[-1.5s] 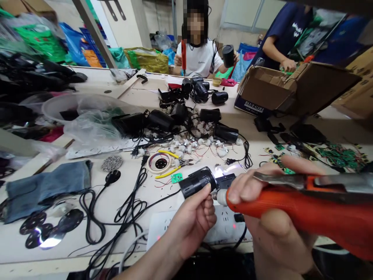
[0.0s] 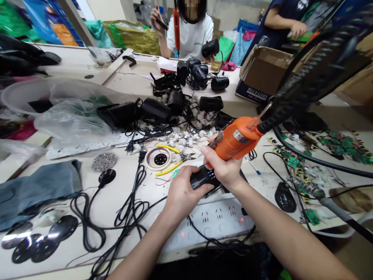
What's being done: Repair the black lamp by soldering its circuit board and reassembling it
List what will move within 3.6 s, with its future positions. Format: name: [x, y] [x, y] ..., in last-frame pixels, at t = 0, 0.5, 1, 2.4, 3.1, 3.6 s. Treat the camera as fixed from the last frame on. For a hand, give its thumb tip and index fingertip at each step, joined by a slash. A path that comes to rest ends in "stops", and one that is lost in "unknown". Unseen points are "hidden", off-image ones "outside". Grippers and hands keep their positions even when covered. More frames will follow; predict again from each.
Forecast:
black lamp: [204, 179] [204, 181] [209, 181] [213, 199] [225, 244] [215, 222]
orange electric screwdriver: [233, 142] [225, 138] [327, 155] outside stops
left hand: [210, 184]/[201, 173] [210, 186]/[200, 172] [212, 192]/[200, 169] [213, 213]/[202, 181] [214, 243]/[204, 201] [233, 244]/[200, 185]
right hand: [202, 148]/[211, 147] [195, 145]/[202, 142] [243, 151]/[249, 142] [224, 210]/[223, 193] outside/[276, 239] [280, 216]/[269, 204]

